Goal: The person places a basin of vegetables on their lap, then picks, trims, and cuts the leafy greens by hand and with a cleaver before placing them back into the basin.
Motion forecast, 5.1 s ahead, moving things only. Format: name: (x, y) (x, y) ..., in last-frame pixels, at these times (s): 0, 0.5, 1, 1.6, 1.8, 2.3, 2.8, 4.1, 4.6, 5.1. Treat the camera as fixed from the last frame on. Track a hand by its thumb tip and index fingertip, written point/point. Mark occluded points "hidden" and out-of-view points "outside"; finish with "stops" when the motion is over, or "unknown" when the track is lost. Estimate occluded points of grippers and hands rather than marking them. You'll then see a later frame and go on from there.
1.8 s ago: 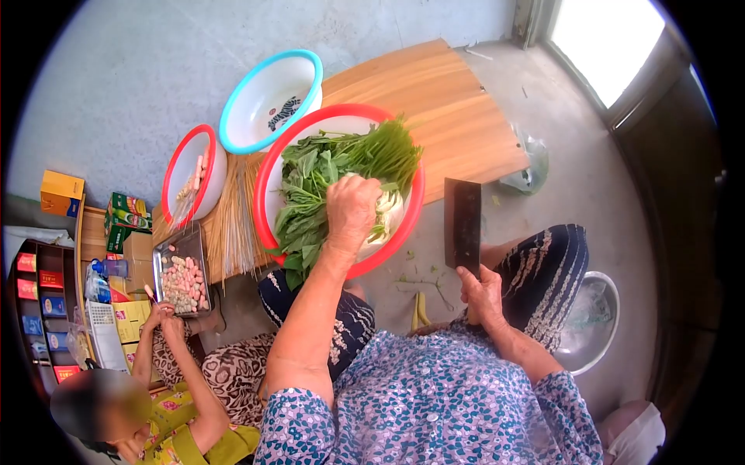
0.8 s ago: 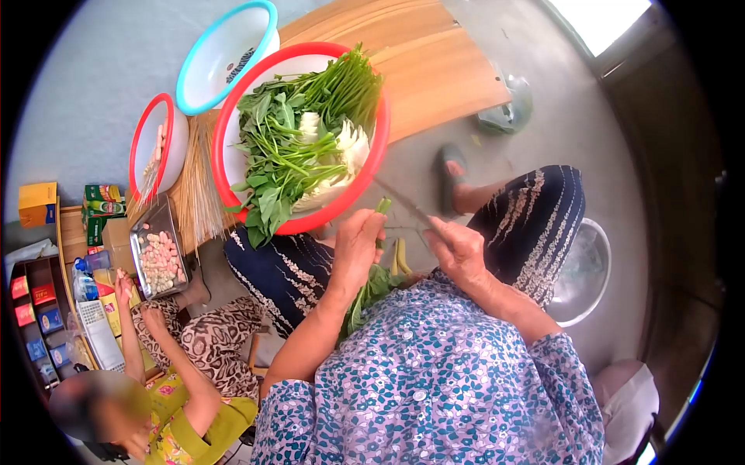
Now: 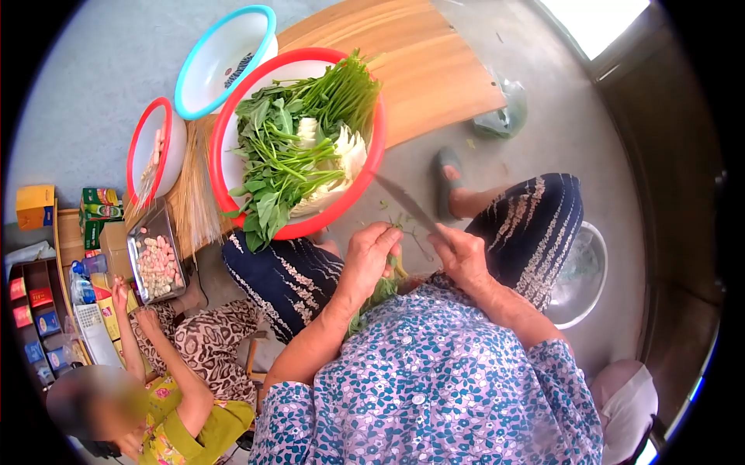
cleaver with wooden handle: (407, 203) (386, 216) (390, 211) (398, 198) (397, 200) (405, 196) (401, 197) (427, 182) (441, 175) (439, 174)
small bunch of leafy greens: (378, 277) (373, 280) (360, 269) (343, 254) (343, 252) (343, 260) (351, 263) (365, 283) (280, 240) (275, 230)
left hand: (396, 229)/(403, 237) (392, 230)/(391, 229) (385, 236)/(389, 229) (377, 238)/(381, 230) (379, 238)/(382, 229) (387, 227)/(378, 224) (391, 229)/(386, 224) (425, 258)/(417, 251) (295, 203)/(295, 186) (301, 183)/(293, 167)
right hand: (433, 244)/(431, 225) (427, 249)/(423, 230) (426, 249)/(424, 235) (427, 246)/(424, 228) (422, 249)/(421, 232) (428, 244)/(427, 233) (425, 244)/(421, 233) (429, 238)/(434, 222) (439, 226)/(439, 226) (438, 224)/(437, 227)

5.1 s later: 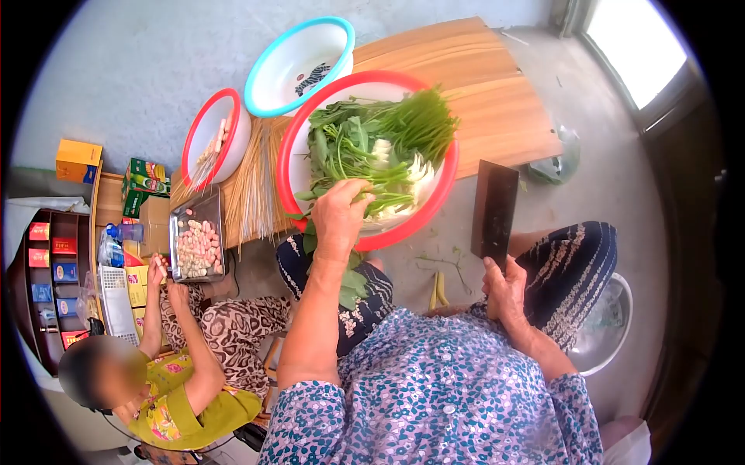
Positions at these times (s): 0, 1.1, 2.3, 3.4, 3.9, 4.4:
cleaver with wooden handle: (495, 212) (457, 223) (485, 214) stops
small bunch of leafy greens: (340, 238) (389, 251) (329, 196) hidden hidden hidden
few leafy green stalks: hidden hidden hidden (347, 110) (364, 117) (354, 114)
left hand: (372, 200)/(367, 184) (445, 240)/(438, 234) (392, 204)/(368, 148) (371, 138)/(365, 136) (400, 111)/(392, 107) (378, 91)/(379, 89)
right hand: (488, 258)/(486, 260) (471, 269)/(475, 254) (485, 264)/(485, 259) (482, 259)/(482, 259) stops

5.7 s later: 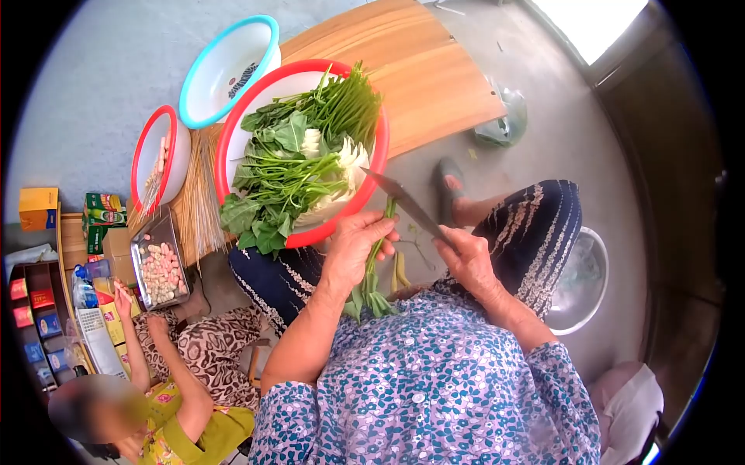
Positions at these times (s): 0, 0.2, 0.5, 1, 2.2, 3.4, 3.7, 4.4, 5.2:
cleaver with wooden handle: (405, 202) (414, 199) (405, 215) (400, 216) (415, 204) (426, 192) (430, 189) (427, 189) (440, 188)
few leafy green stalks: (372, 265) (373, 266) (379, 265) (388, 265) (363, 250) hidden hidden hidden hidden
thin bunch of leafy greens: hidden hidden hidden hidden (268, 117) (268, 117) (268, 112) (284, 117) (372, 251)
left hand: (390, 219)/(396, 220) (391, 221)/(397, 223) (394, 219)/(401, 227) (401, 222)/(404, 230) (409, 229)/(411, 225) (321, 81)/(316, 79) (285, 66)/(284, 63) (289, 86)/(289, 81) (380, 212)/(388, 208)

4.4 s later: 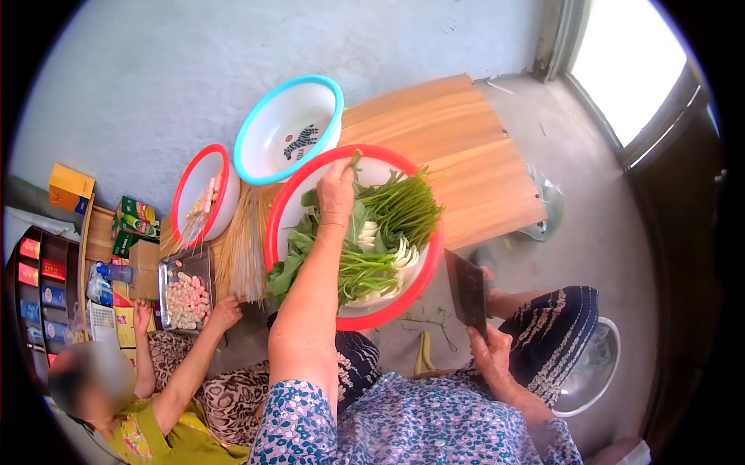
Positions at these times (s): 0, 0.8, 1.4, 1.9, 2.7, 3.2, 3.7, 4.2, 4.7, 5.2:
cleaver with wooden handle: (467, 291) (479, 293) (450, 306) (466, 301) (451, 301) (463, 294) (469, 291) (485, 292) stops
thin bunch of leafy greens: (342, 195) (408, 338) (407, 349) (385, 335) (375, 326) (357, 314) (328, 281) (386, 338) (368, 347) (299, 238)
left hand: (354, 173)/(354, 166) (426, 312)/(432, 308) (436, 319)/(444, 313) (426, 325)/(434, 315) (426, 333)/(435, 317) (409, 327)/(419, 313) (371, 286)/(377, 279) (442, 352)/(454, 340) (417, 363)/(425, 353) (351, 244)/(354, 232)

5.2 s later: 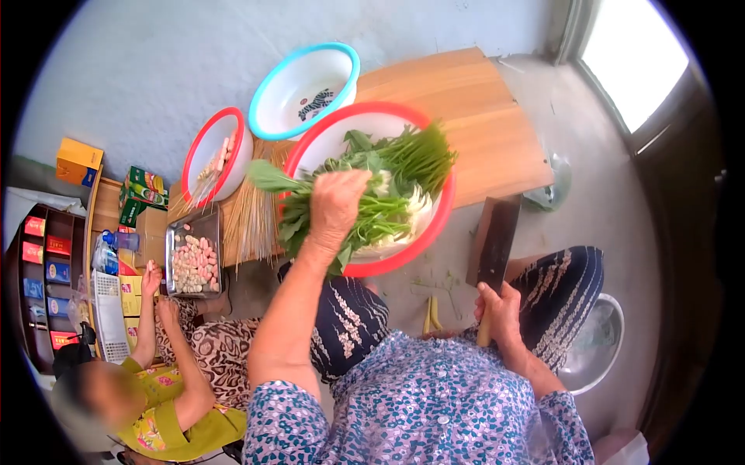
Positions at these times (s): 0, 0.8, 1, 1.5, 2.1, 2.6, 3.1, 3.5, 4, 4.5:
large bunch of leafy greens: hidden (364, 151) (364, 151) (370, 157) (365, 154) (369, 154) (322, 120) (333, 199) (340, 202) (348, 209)
left hand: (364, 185)/(367, 175) (398, 143)/(400, 139) (384, 138)/(385, 137) (406, 149)/(405, 144) (389, 132)/(391, 132) (393, 124)/(394, 122) (282, 83)/(293, 82) (374, 172)/(370, 158) (384, 185)/(382, 172) (391, 188)/(387, 172)

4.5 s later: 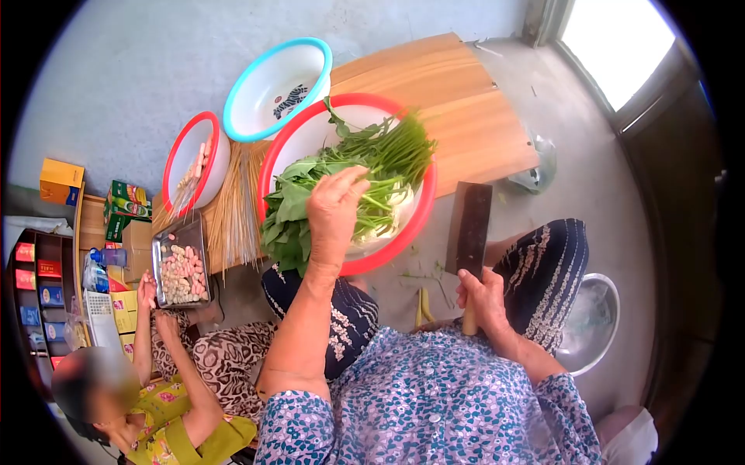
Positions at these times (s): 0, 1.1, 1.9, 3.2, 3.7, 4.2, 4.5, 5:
cleaver with wooden handle: (469, 228) (474, 230) hidden (426, 266) (417, 278) (447, 246) (444, 245) (440, 244)
handful of leafy green stalks: hidden (326, 225) (295, 255) (407, 313) (407, 313) (398, 302) (344, 282) (350, 273)
left hand: (366, 183)/(361, 167) (367, 212)/(371, 206) (330, 219)/(331, 204) (427, 275)/(430, 275) (426, 276)/(428, 283) (430, 276)/(425, 269) (378, 260)/(373, 247) (392, 260)/(388, 253)

